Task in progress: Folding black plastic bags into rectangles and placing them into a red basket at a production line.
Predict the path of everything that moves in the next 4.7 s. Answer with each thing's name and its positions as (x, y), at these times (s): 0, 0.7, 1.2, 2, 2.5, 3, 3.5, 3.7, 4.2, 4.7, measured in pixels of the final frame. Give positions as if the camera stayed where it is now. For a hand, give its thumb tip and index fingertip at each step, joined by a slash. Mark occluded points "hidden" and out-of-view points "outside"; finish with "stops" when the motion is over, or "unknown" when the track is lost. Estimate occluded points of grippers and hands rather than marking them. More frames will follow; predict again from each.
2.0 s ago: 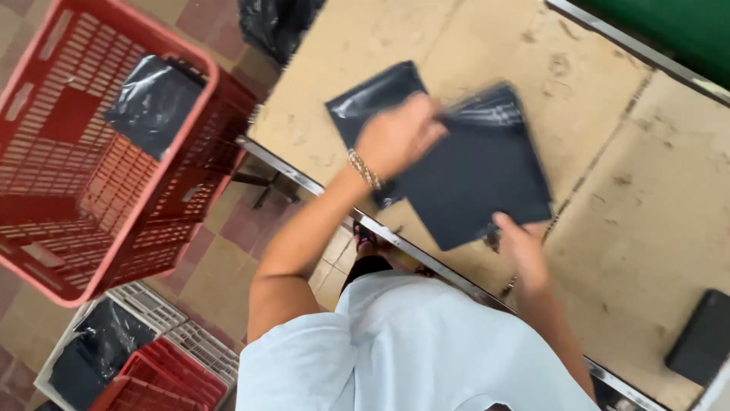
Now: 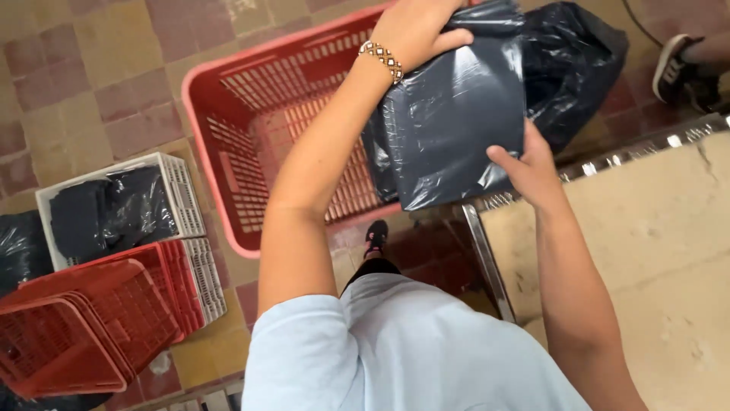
black plastic bag bundle: (456, 114) (416, 119) (419, 105) (440, 126) stops
left hand: (468, 38)/(466, 6) (431, 82)/(415, 60) (431, 79)/(409, 66) (554, 247)/(539, 256) outside (725, 345)/(712, 344) outside outside outside (634, 366)/(633, 363)
right hand: (490, 143)/(501, 111) (385, 150)/(413, 165) (361, 135)/(408, 151) (593, 350)/(599, 345) outside outside outside outside outside outside

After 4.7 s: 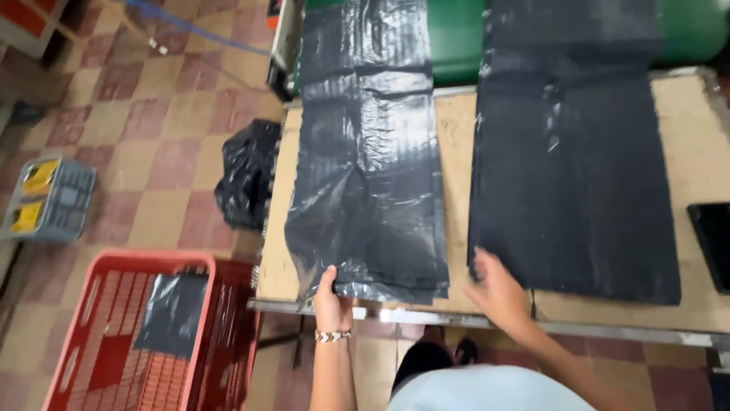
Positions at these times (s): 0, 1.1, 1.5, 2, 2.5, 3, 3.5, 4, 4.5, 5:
black plastic bag bundle: (367, 148) (336, 156) (338, 158) (350, 163) (355, 155) (365, 161) (361, 202) (361, 214) (371, 227) (389, 240)
left hand: (334, 267)/(338, 264) (304, 227)/(289, 237) (299, 241)/(299, 247) (301, 247)/(302, 254) (375, 200)/(360, 173) (368, 175)/(368, 165) (304, 183)/(309, 185) (373, 211)/(360, 184) (336, 288)/(329, 288) (346, 225)/(347, 227)
right hand: (466, 288)/(477, 252) (424, 150)/(427, 161) (433, 234)/(440, 230) (433, 227)/(443, 229) (419, 142)/(439, 124) (405, 119)/(413, 109) (436, 230)/(426, 225) (348, 211)/(360, 182) (348, 298)/(343, 259) (412, 268)/(408, 280)

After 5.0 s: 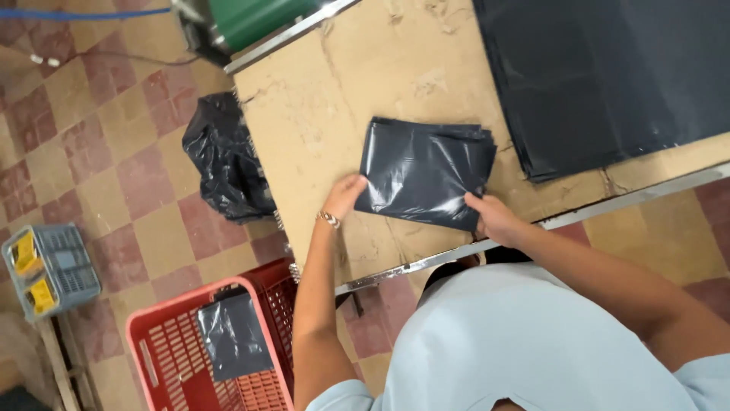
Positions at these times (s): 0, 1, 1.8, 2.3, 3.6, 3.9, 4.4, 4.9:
black plastic bag bundle: (425, 174) (372, 194) stops
black plastic bag bundle: (605, 78) outside outside outside outside (648, 34) (662, 28) (667, 53)
left hand: (367, 176)/(368, 177) (590, 189)/(568, 128) outside outside (432, 39)/(466, 53) (478, 66)/(459, 62) (587, 75)/(551, 36) (617, 186)/(596, 181)
right hand: (461, 193)/(459, 207) (728, 83)/outside outside outside outside outside/(720, 58) (631, 42)/outside (604, 182)/(591, 148)

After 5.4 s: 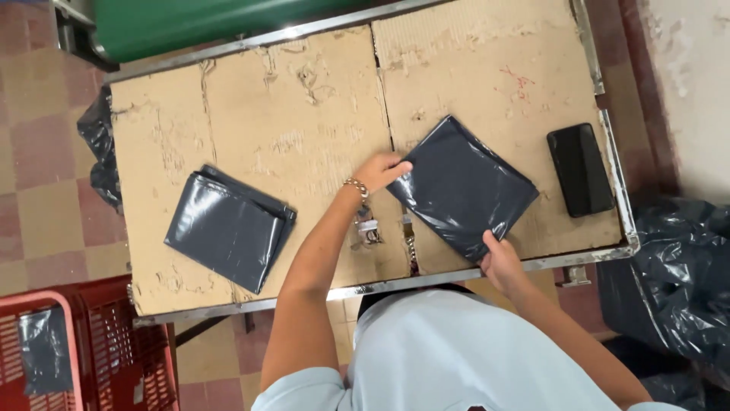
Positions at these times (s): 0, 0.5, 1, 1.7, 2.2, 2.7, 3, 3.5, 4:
black plastic bag bundle: (463, 188) (472, 187) (270, 223) (224, 221) (184, 250) outside (63, 343) (58, 344) (63, 336)
left hand: (410, 166)/(401, 174) (434, 157)/(425, 147) (190, 229)/(176, 229) (202, 192)/(182, 181) (129, 260)/(110, 255) outside outside/(14, 341) (22, 332)/(21, 337) (18, 324)/(26, 330)
right hand: (486, 231)/(479, 240) (490, 221)/(482, 219) (330, 236)/(339, 217) (228, 243)/(238, 234) (219, 242)/(207, 214) outside (53, 339)/(60, 313) (67, 406)/(96, 372) (64, 399)/(84, 376)

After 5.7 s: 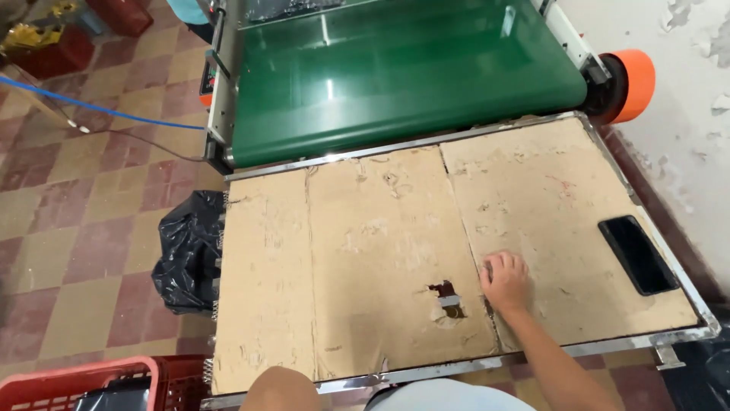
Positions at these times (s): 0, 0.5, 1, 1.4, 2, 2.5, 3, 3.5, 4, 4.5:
black plastic bag bundle: hidden hidden hidden (293, 20) (302, 78) (278, 184) (304, 289) (302, 297) (301, 297) (287, 322)
black plastic bag bundle: hidden hidden hidden outside (472, 71) (511, 219) stops
right hand: (483, 270)/(487, 263) (483, 265)/(488, 261) (486, 256)/(489, 252) (472, 179)/(473, 178) (483, 120)/(478, 126) (464, 258)/(427, 264) (416, 292)/(425, 288) (392, 311)/(410, 284) (381, 308)/(375, 286) (486, 343)/(471, 338)

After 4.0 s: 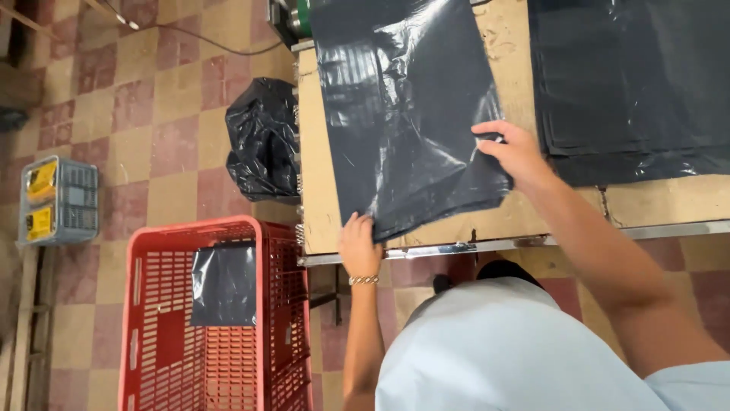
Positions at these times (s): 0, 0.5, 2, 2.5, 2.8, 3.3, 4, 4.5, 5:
black plastic bag bundle: (411, 114) (451, 61) (432, 59) (429, 52) (437, 56) (445, 50) (441, 97) (451, 110) (467, 153)
left hand: (375, 241)/(372, 220) (338, 214)/(350, 212) (372, 196)/(366, 200) (455, 135)/(439, 107) (456, 131)/(442, 104) (339, 83)/(386, 91) (425, 124)/(411, 97) (400, 217)/(395, 210) (390, 151)/(398, 159)
right hand: (479, 152)/(473, 130) (609, 180)/(592, 174) (519, 143)/(533, 125) (463, 111)/(475, 81) (465, 37)/(488, 24) (488, 56)/(501, 50) (429, 125)/(432, 94) (431, 208)/(430, 160) (493, 196)/(500, 204)

